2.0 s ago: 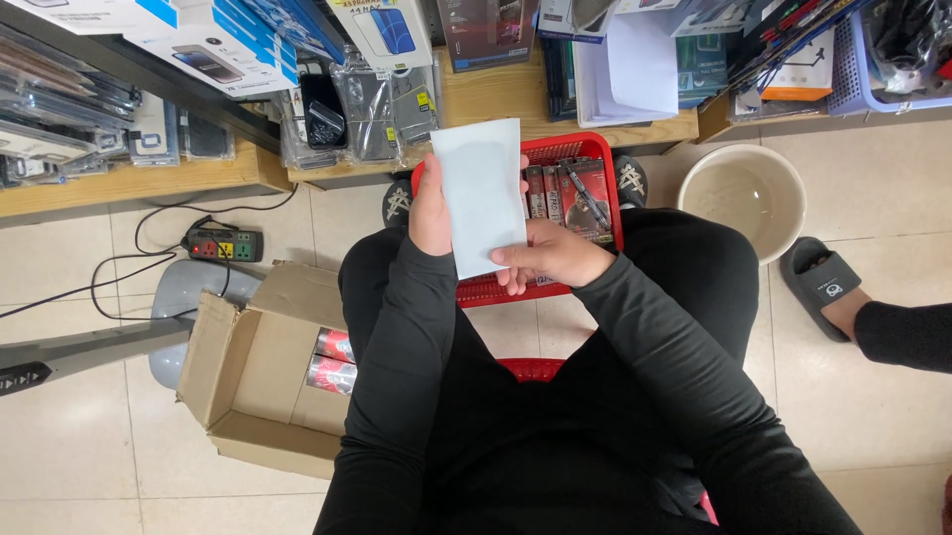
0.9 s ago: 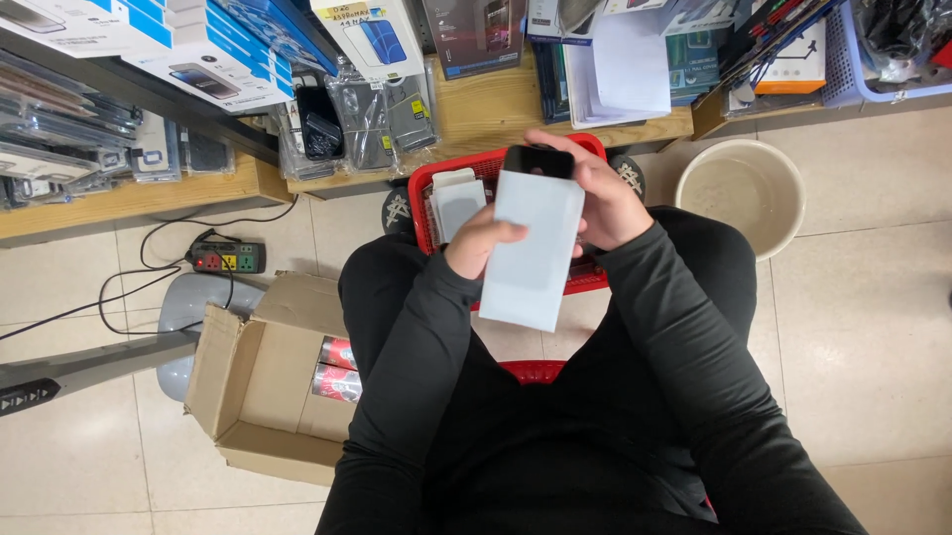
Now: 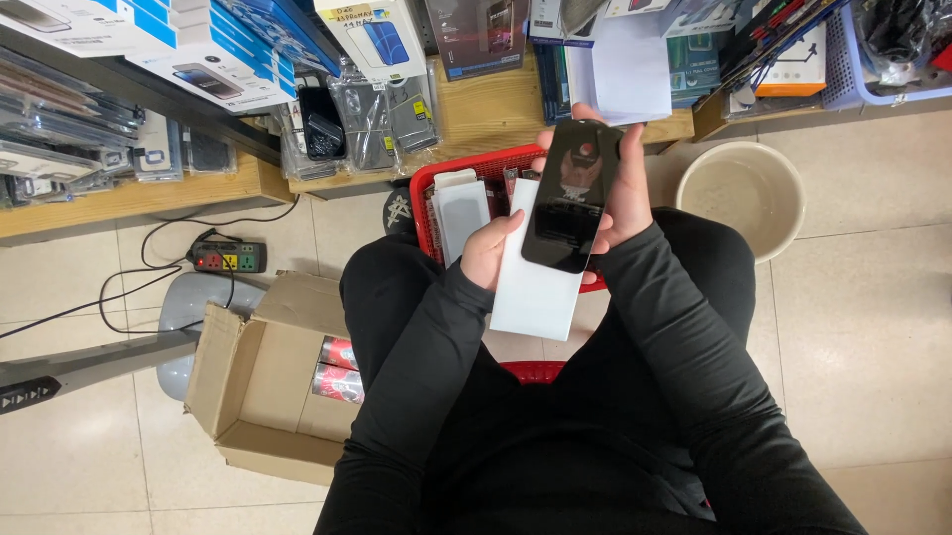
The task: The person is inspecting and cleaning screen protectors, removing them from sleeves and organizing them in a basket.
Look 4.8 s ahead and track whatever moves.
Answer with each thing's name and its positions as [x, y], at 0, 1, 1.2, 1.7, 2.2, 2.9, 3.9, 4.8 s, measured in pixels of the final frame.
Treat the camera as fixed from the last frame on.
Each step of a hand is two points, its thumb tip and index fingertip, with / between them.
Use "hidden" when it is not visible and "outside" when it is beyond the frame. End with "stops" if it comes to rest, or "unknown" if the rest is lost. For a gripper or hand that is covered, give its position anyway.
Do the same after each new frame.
white paper sleeve: [533, 275] [511, 239] [509, 236] [470, 221] [447, 210] [500, 242] [498, 240] [468, 223]
black glass screen protector: [571, 196] [513, 221] [512, 220] [479, 206] [454, 195] [511, 227] [507, 225] [478, 206]
left hand: [520, 214]/[544, 206] [483, 178]/[535, 171] [487, 195]/[514, 165] [441, 166]/[479, 129] [410, 161]/[444, 121] [483, 187]/[519, 177] [470, 175]/[505, 158] [427, 163]/[467, 125]
right hand: [638, 124]/[576, 104] [550, 196]/[530, 137] [535, 202]/[523, 140] [490, 270]/[462, 218] [472, 319]/[437, 272] [533, 212]/[524, 144] [513, 228]/[491, 171] [477, 284]/[444, 238]

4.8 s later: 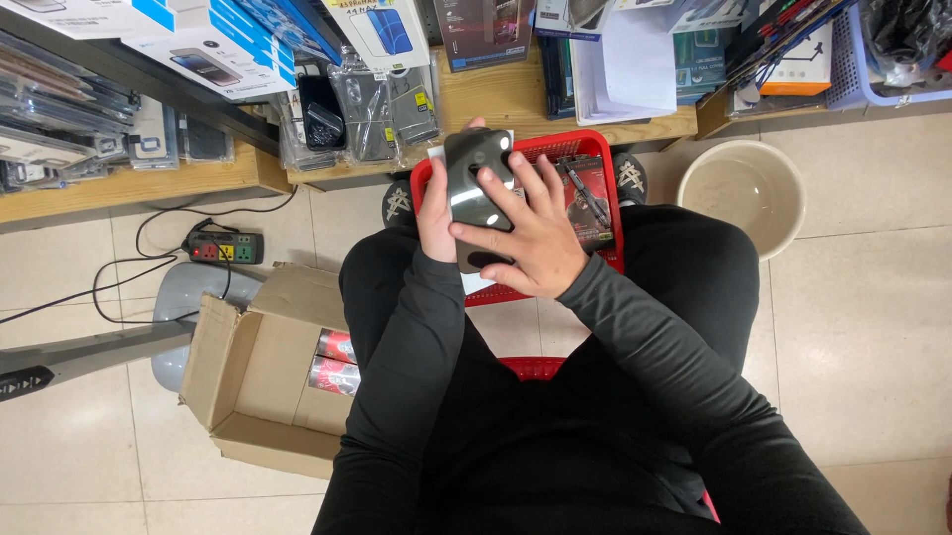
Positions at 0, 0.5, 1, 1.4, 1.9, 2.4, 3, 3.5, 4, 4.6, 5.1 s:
white paper sleeve: [472, 217] [503, 241] [498, 235] [495, 225] [503, 221] [465, 199] [438, 189] [444, 198] [438, 194] [446, 203] [445, 188]
black glass screen protector: [482, 201] [518, 223] [510, 218] [502, 211] [506, 210] [457, 189] [427, 181] [435, 178] [428, 179] [428, 182] [448, 188]
left hand: [431, 156]/[472, 117] [497, 198]/[499, 175] [483, 177]/[518, 158] [464, 170]/[501, 149] [476, 163]/[498, 156] [409, 147]/[467, 141] [374, 154]/[390, 111] [370, 153]/[393, 114] [363, 154]/[394, 113] [366, 154]/[395, 110] [399, 151]/[422, 108]
right hand: [481, 279]/[448, 233] [525, 224]/[505, 159] [535, 212]/[522, 144] [545, 200]/[536, 133] [547, 203]/[533, 129] [511, 272]/[479, 205] [515, 286]/[479, 226] [496, 290]/[461, 232] [510, 274]/[489, 204] [504, 287]/[480, 227] [485, 315]/[452, 265]

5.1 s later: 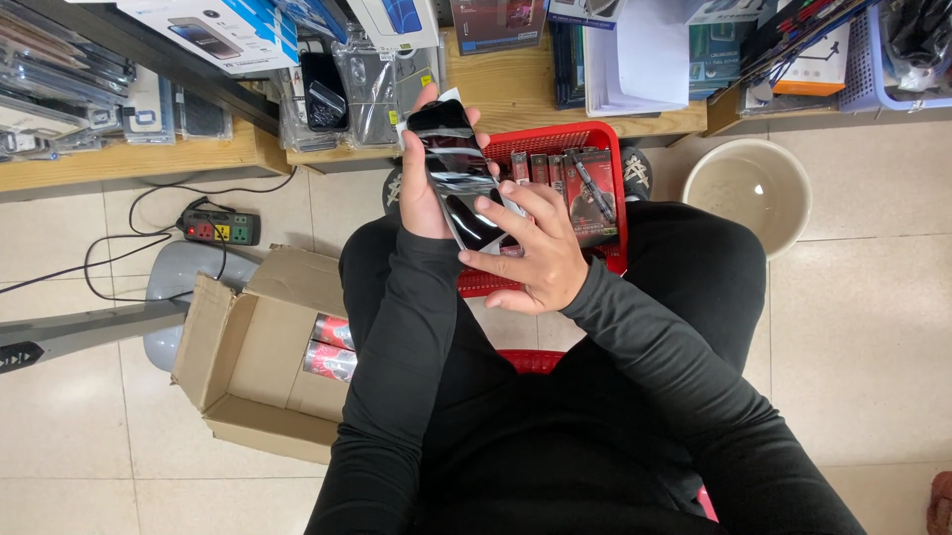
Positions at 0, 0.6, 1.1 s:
white paper sleeve: [454, 175] [507, 208] [497, 204]
black glass screen protector: [457, 175] [513, 201] [512, 199]
left hand: [408, 134]/[433, 91] [510, 173]/[529, 125] [495, 162]/[525, 120]
right hand: [492, 308]/[459, 255] [541, 239]/[512, 178] [559, 214]/[535, 145]

